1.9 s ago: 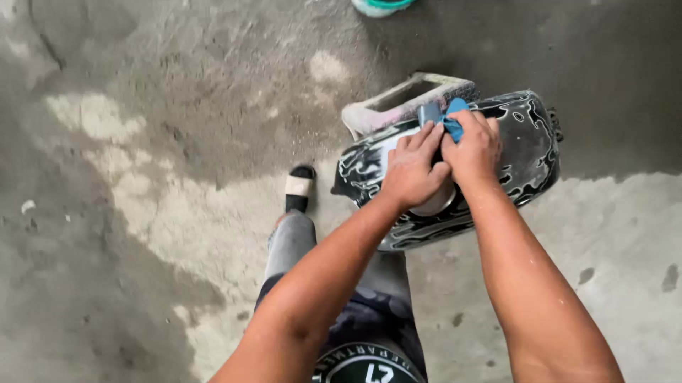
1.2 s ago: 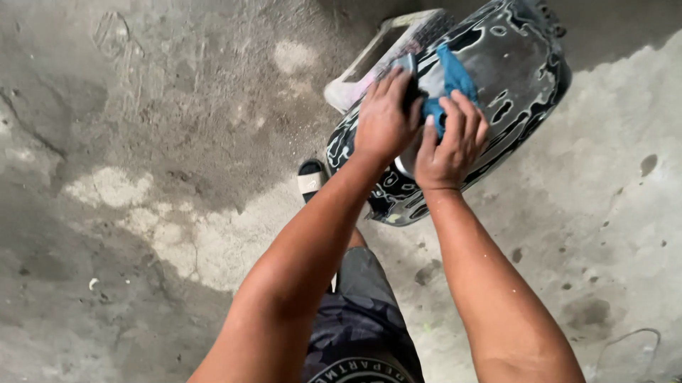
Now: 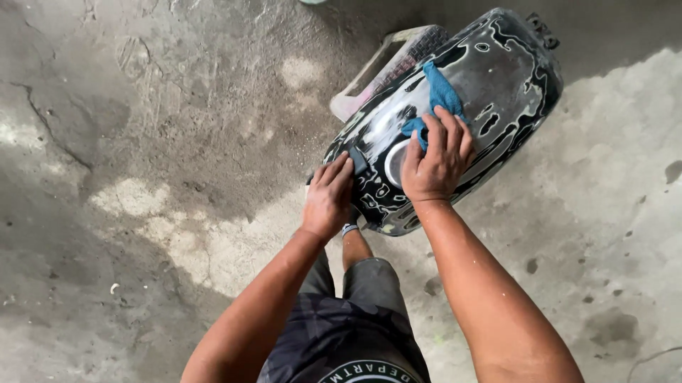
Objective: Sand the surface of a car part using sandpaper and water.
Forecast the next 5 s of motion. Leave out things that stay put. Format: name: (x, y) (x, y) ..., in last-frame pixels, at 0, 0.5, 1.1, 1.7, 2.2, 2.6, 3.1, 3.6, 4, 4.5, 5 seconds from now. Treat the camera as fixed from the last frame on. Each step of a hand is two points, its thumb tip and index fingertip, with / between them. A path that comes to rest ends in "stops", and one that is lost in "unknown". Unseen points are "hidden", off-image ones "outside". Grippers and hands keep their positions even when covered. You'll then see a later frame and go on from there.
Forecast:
dark gray sandpaper block: (355, 162) (345, 165) (359, 139) (370, 123) (360, 134) (363, 122) (349, 132) (345, 151) (351, 140) (344, 154) (336, 160)
left hand: (350, 181)/(350, 159) (341, 188)/(347, 162) (359, 159)/(365, 131) (364, 147)/(371, 119) (355, 156)/(362, 130) (357, 141)/(362, 118) (351, 153)/(354, 129) (342, 177)/(348, 153) (349, 164)/(355, 138) (340, 173)/(346, 148) (336, 182)/(342, 159)
right hand: (414, 133)/(425, 115) (417, 130)/(428, 115) (401, 131)/(424, 113) stops

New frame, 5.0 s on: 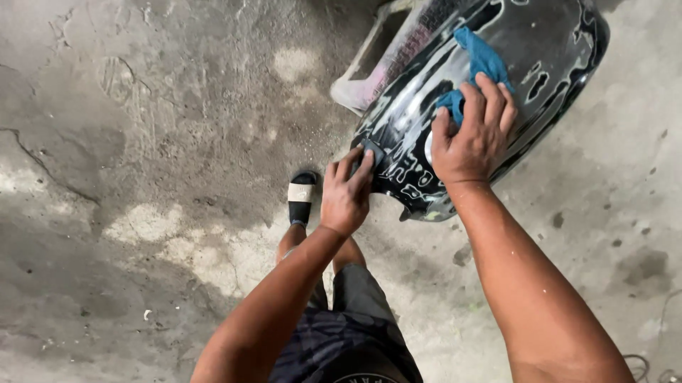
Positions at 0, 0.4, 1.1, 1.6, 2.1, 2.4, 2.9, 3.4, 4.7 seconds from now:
dark gray sandpaper block: (370, 152) (376, 147) (349, 164) (317, 170) (314, 170) (316, 186) (351, 217) (243, 131) outside
blue cloth rag: (477, 65) (479, 66) (469, 58) (347, 160) (346, 149) (346, 212) (368, 207) (217, 89) outside
left hand: (373, 176)/(377, 150) (375, 170)/(381, 141) (350, 176)/(342, 158) (315, 175)/(314, 163) (312, 177)/(311, 165) (311, 189)/(315, 177) (344, 193)/(359, 175) (234, 95)/(250, 89) outside
right hand: (442, 107)/(464, 85) (443, 109)/(464, 84) (437, 107)/(447, 81) (347, 186)/(343, 175) (350, 171)/(345, 164) (347, 209)/(349, 193) (385, 214)/(368, 176) (220, 95)/(223, 55) outside

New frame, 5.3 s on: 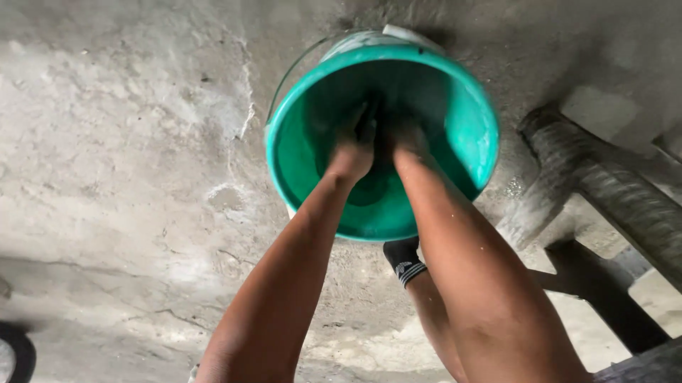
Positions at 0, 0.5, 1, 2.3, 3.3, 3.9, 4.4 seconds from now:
dark gray sandpaper block: (368, 117) (344, 117) (305, 147) hidden outside outside outside
blue cloth rag: hidden hidden (373, 250) hidden outside outside outside
left hand: (375, 123)/(371, 102) (346, 146)/(344, 148) (299, 160)/(296, 139) unknown
right hand: (385, 129)/(388, 119) (378, 137)/(372, 116) (415, 330)/(405, 289) unknown

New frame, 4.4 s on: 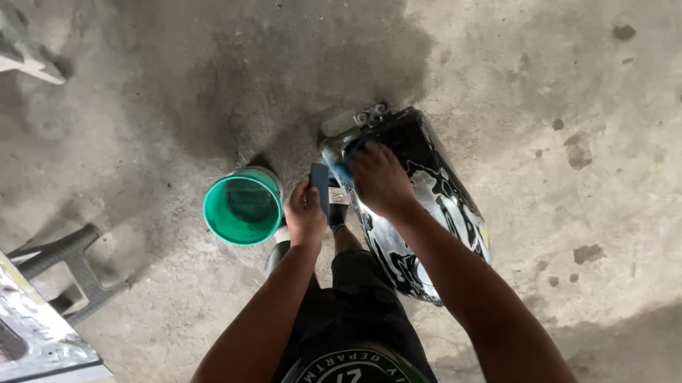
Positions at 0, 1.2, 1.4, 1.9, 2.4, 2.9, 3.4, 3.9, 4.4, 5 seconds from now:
dark gray sandpaper block: (320, 185) hidden hidden (425, 118) (413, 119) (436, 114) (434, 114) hidden hidden (431, 125)
blue cloth rag: (343, 166) (444, 170) (452, 168) (454, 165) (438, 175) (437, 176) (438, 173) (448, 171) (447, 168) (455, 167)
left hand: (315, 189)/(311, 179) (422, 196)/(416, 149) (438, 177)/(424, 129) (438, 179)/(421, 131) (426, 161)/(408, 124) (453, 146)/(432, 107) (449, 160)/(432, 113) (441, 168)/(429, 121) (442, 187)/(431, 136) (442, 178)/(429, 129)
right hand: (368, 176)/(365, 169) (429, 186)/(446, 168) (429, 189)/(447, 169) (420, 188)/(445, 167) (426, 183)/(444, 166) (427, 185)/(444, 169) (419, 183)/(442, 168) (407, 188)/(444, 169) (415, 185)/(440, 167) (425, 186)/(447, 167)

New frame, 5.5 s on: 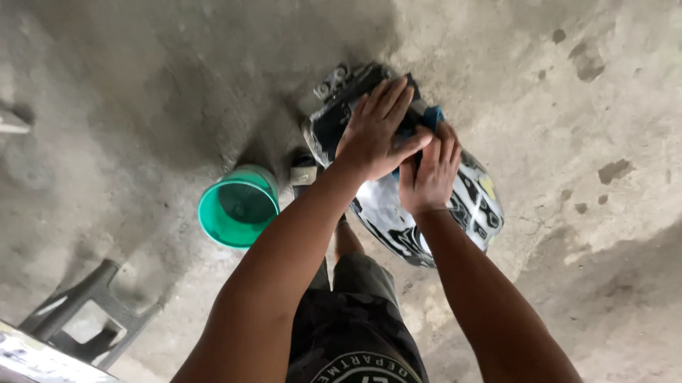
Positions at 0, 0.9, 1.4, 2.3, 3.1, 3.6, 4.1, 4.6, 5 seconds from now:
dark gray sandpaper block: (408, 84) (401, 137) (400, 138) hidden hidden (352, 137) (355, 116) (359, 95) (389, 72)
blue cloth rag: (429, 119) (443, 143) (441, 143) (439, 146) (444, 140) (423, 132) (429, 132) stops
left hand: (428, 140)/(406, 84) (418, 210)/(405, 147) (421, 199)/(404, 143) (415, 125)/(383, 78) (391, 194)/(367, 138) (382, 193)/(358, 136) (370, 160)/(344, 110) (383, 133)/(356, 89) (406, 95)/(383, 62)
right hand: (407, 152)/(424, 124) (427, 158)/(448, 136) (426, 158)/(447, 135) (414, 151)/(446, 135) (427, 148)/(443, 132) (393, 153)/(424, 124) stops

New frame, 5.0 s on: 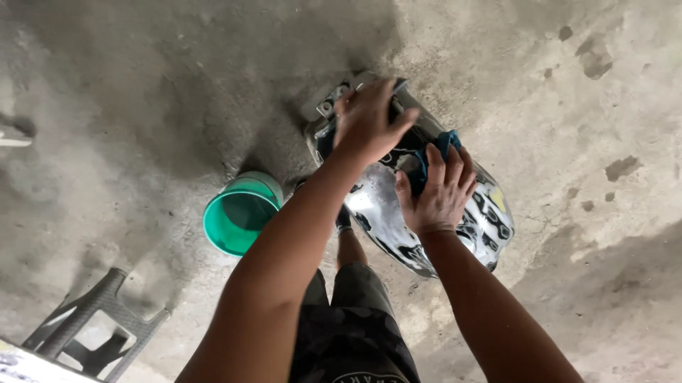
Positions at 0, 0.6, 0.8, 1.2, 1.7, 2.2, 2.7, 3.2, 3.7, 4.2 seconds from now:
dark gray sandpaper block: (395, 86) (377, 92) (354, 121) (371, 147) hidden hidden hidden hidden hidden (392, 85)
left hand: (413, 111)/(388, 76) (366, 108)/(367, 89) (349, 128)/(350, 108) (391, 200)/(375, 151) (401, 213)/(385, 153) (410, 213)/(394, 155) (422, 190)/(402, 133) (428, 160)/(400, 107) (425, 137)/(392, 90) (419, 107)/(382, 76)
right hand: (399, 173)/(432, 145) (397, 172)/(430, 143) (396, 171)/(429, 142) (410, 172)/(429, 143) (410, 175)/(433, 141) (415, 174)/(436, 140) (411, 172)/(433, 140) (413, 171)/(434, 140) (402, 174)/(425, 140) (405, 174)/(424, 142)

